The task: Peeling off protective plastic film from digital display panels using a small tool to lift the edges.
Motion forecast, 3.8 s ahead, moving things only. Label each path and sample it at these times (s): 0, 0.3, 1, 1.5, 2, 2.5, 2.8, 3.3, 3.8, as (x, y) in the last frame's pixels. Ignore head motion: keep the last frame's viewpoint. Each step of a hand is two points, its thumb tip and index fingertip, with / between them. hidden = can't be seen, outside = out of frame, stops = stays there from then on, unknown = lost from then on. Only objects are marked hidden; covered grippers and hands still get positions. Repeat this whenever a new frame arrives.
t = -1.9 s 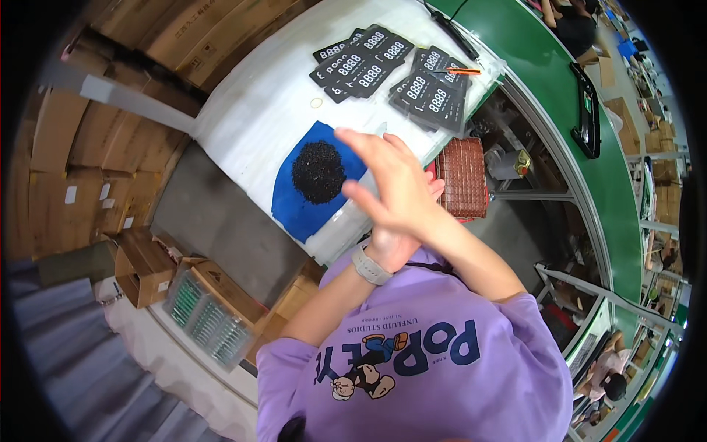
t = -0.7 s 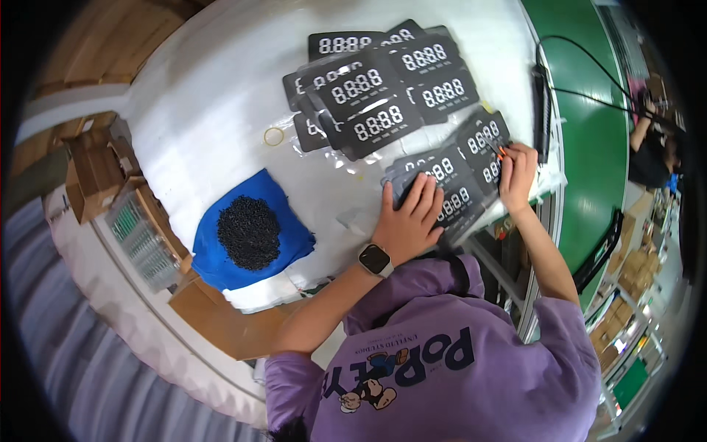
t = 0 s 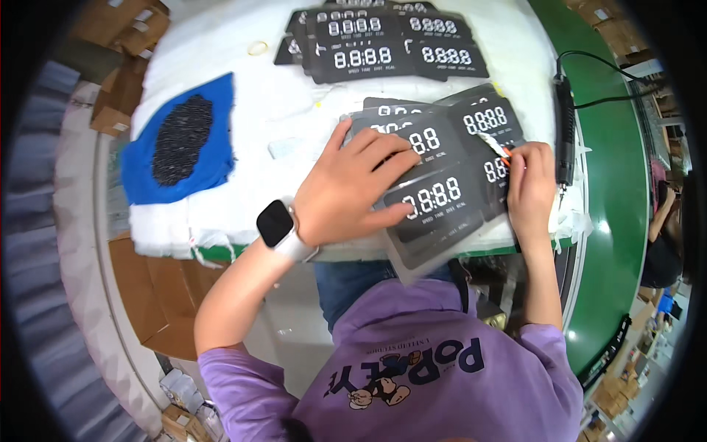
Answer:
orange utility knife: (505, 156) (492, 149) (498, 140) (493, 143) (546, 140) (514, 130) (513, 130) (516, 138) (518, 142)
sheet of four black display panels: (455, 164) (453, 162) (461, 162) (459, 150) (446, 170) (420, 173) (421, 187) stops
left hand: (399, 207)/(416, 161) (400, 177)/(408, 151) (431, 133)/(426, 122) (427, 138)/(429, 127) (418, 134)/(432, 118) (458, 113)/(452, 100) (461, 133)/(455, 122) (462, 130)/(459, 122) (463, 129)/(475, 116)
right hand: (516, 155)/(518, 155) (493, 151)/(504, 151) (479, 129)/(484, 126) (475, 134)/(488, 137) (518, 116)/(519, 116) (497, 110)/(503, 115) (493, 112)/(504, 120) (497, 123)/(508, 129) (495, 131)/(507, 131)

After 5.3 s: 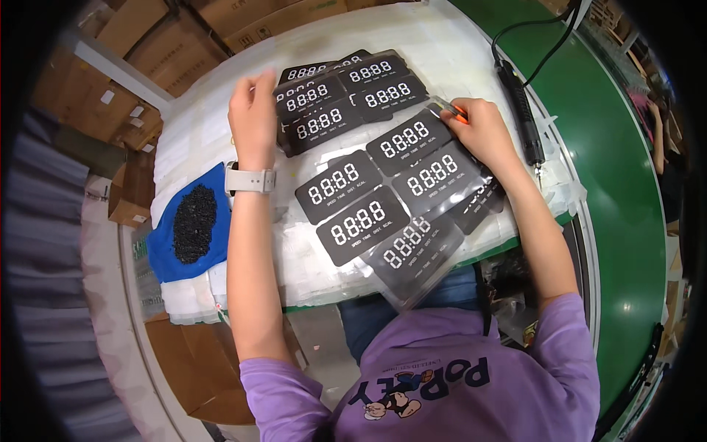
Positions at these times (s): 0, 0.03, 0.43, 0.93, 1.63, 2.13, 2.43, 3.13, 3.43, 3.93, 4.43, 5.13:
orange utility knife: (460, 114) (459, 114) (498, 160) (494, 169) (491, 169) (489, 130) (518, 82) (443, 149) (447, 162) (447, 165) (448, 167) (446, 159)
sheet of four black display panels: (388, 182) (384, 184) (383, 194) (385, 194) (380, 193) (378, 182) (407, 82) (343, 97) stops
sheet of four black display panels: (431, 210) (431, 210) (431, 210) (431, 210) (431, 210) (431, 210) (431, 210) (420, 194) (427, 197) (426, 199) (425, 199) (417, 186)
clear plastic film pieces: hidden hidden hidden hidden hidden (437, 184) (265, 128) (369, 185) hidden hidden hidden (282, 206)
left hand: (278, 76)/(277, 82) (276, 74)/(274, 82) (439, 160)/(438, 146) (441, 170)/(435, 160) (438, 162)/(442, 156) (449, 157)/(448, 154) (227, 64)/(234, 60) (386, 186)/(376, 178) (389, 186)/(381, 181) (392, 186)/(379, 185) (395, 182)/(387, 178) (282, 185)/(282, 191)
right hand: (440, 115)/(451, 119) (439, 115)/(451, 119) (483, 146)/(483, 143) (476, 154)/(484, 157) (472, 163)/(483, 161) (458, 136)/(460, 145) (485, 64)/(487, 69) (423, 147)/(425, 144) (423, 159)/(433, 157) (423, 161)/(432, 158) (421, 169)/(429, 165) (425, 157)/(440, 155)

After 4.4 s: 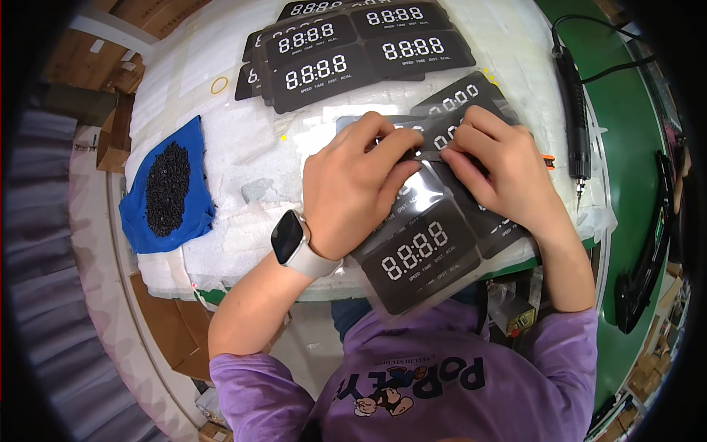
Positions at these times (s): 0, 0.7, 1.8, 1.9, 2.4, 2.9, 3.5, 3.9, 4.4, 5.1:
orange utility knife: (484, 158) (482, 146) (502, 206) (502, 208) (500, 206) (457, 207) (531, 171) (536, 172) (534, 178) (532, 177)
sheet of four black display panels: (449, 192) (439, 170) (435, 181) (435, 182) (437, 179) (389, 165) (376, 177) stops
clear plastic film pieces: hidden (265, 178) hidden hidden (385, 255) (236, 236) (452, 154) (452, 155) hidden hidden
left hand: (413, 163)/(405, 156) (266, 152)/(266, 159) (429, 200)/(431, 191) (431, 203)/(438, 190) (400, 224)/(400, 220) (221, 166)/(217, 158) (468, 150)/(464, 143) (463, 155)/(460, 145) (467, 155)/(477, 144) (466, 150)/(474, 144)
right hand: (449, 153)/(461, 150) (456, 138)/(475, 138) (477, 196)/(489, 193) (472, 201)/(486, 199) (475, 199)/(462, 178) (426, 201)/(419, 182) (513, 149)/(523, 154) (517, 151)/(528, 155) (508, 163)/(521, 165) (506, 168)/(497, 146)

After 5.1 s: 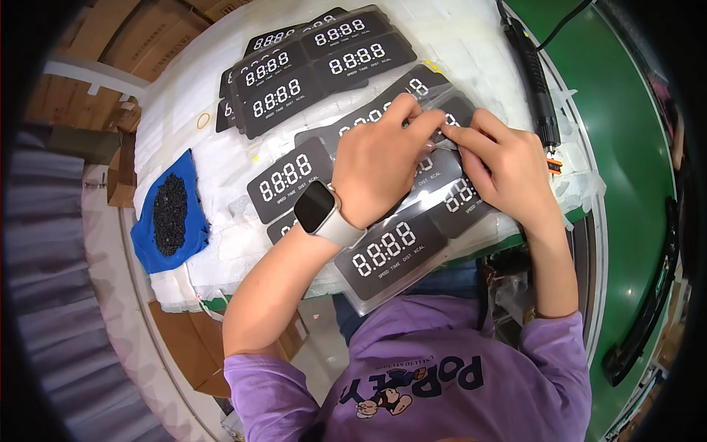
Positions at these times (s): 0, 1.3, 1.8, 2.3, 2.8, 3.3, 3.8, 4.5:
orange utility knife: (495, 155) (559, 100) (510, 121) (465, 130) (466, 142) (475, 134) (423, 102) (438, 128)
sheet of four black display panels: (340, 177) (340, 177) (340, 177) (340, 177) (340, 177) (340, 177) (313, 210) (338, 74)
clear plastic film pieces: hidden (404, 127) (392, 138) (390, 146) (396, 149) (397, 139) (320, 117) (215, 102)
left hand: (421, 142)/(426, 134) (405, 122)/(405, 112) (399, 133)/(390, 127) (394, 140)/(390, 132) (394, 142)/(389, 137) (394, 135)/(397, 125) (346, 126)/(349, 118) (185, 69)/(182, 66)
right hand: (466, 151)/(451, 131) (569, 51)/(543, 46) (475, 103)/(463, 96) (434, 117)/(439, 117) (433, 120)/(443, 123) (428, 132)/(442, 133) (393, 120)/(410, 104) (412, 2)/(418, 11)

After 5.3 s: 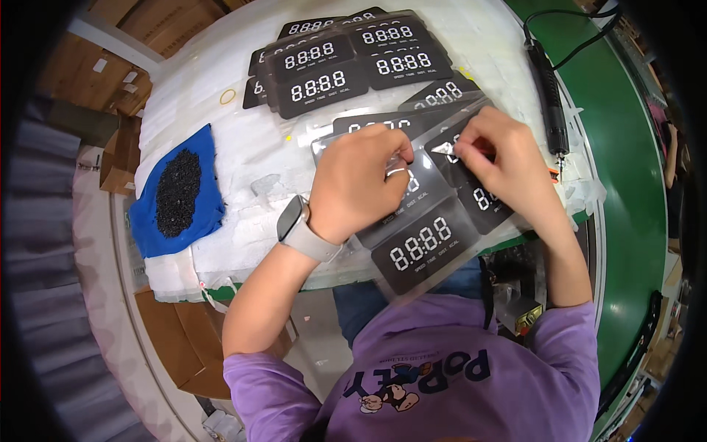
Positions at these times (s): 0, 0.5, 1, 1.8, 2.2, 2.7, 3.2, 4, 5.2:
orange utility knife: (486, 158) (486, 165) (480, 166) (504, 191) (506, 209) (506, 213) (497, 203) (522, 180) (521, 181)
sheet of four black display panels: (451, 188) (453, 193) (447, 196) (444, 183) (444, 185) (445, 186) (439, 170) (376, 180) (372, 186)
clear plastic film pieces: (397, 169) (406, 172) (378, 186) (318, 218) (424, 204) (436, 215) (284, 245) (451, 169) (363, 226)
left hand: (402, 161)/(401, 156) (414, 168)/(413, 157) (398, 168)/(406, 163) (302, 165)/(311, 142) (437, 202)/(432, 187) (437, 204)/(441, 195) (282, 235)/(285, 224) (458, 161)/(459, 157) (343, 239)/(344, 233)
right hand: (464, 141)/(468, 138) (451, 154)/(464, 154) (448, 161)/(458, 158) (480, 182)/(494, 181) (480, 190)/(490, 191) (473, 205)/(487, 203) (473, 193)/(487, 193) (500, 158)/(512, 162) (488, 176)/(477, 158)

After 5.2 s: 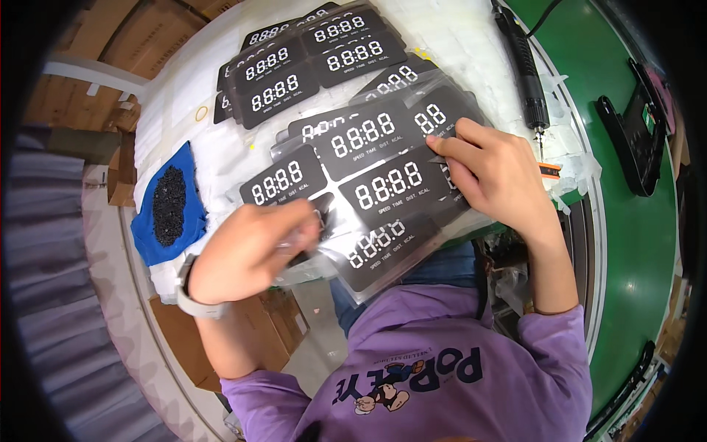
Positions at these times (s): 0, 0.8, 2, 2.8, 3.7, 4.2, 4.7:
orange utility knife: (492, 164) (474, 131) (473, 134) (473, 133) (469, 135) (415, 148) (467, 41)
sheet of four black display panels: (333, 186) (334, 184) (333, 190) (333, 188) (287, 212) (257, 229) (308, 35)
clear plastic film pieces: (320, 227) (391, 113) (390, 115) (392, 118) (320, 144) (271, 165) (169, 221)
left hand: (303, 240)/(302, 235) (399, 117)/(394, 109) (399, 119)/(394, 110) (402, 119)/(403, 111) (335, 149)/(337, 145) (267, 152)/(260, 149) (157, 192)/(149, 206)
right hand: (454, 162)/(439, 144) (439, 109)/(447, 107) (437, 107)/(447, 106) (428, 119)/(439, 116) (428, 125)/(427, 117) (329, 153)/(346, 141) (403, 2)/(407, 10)

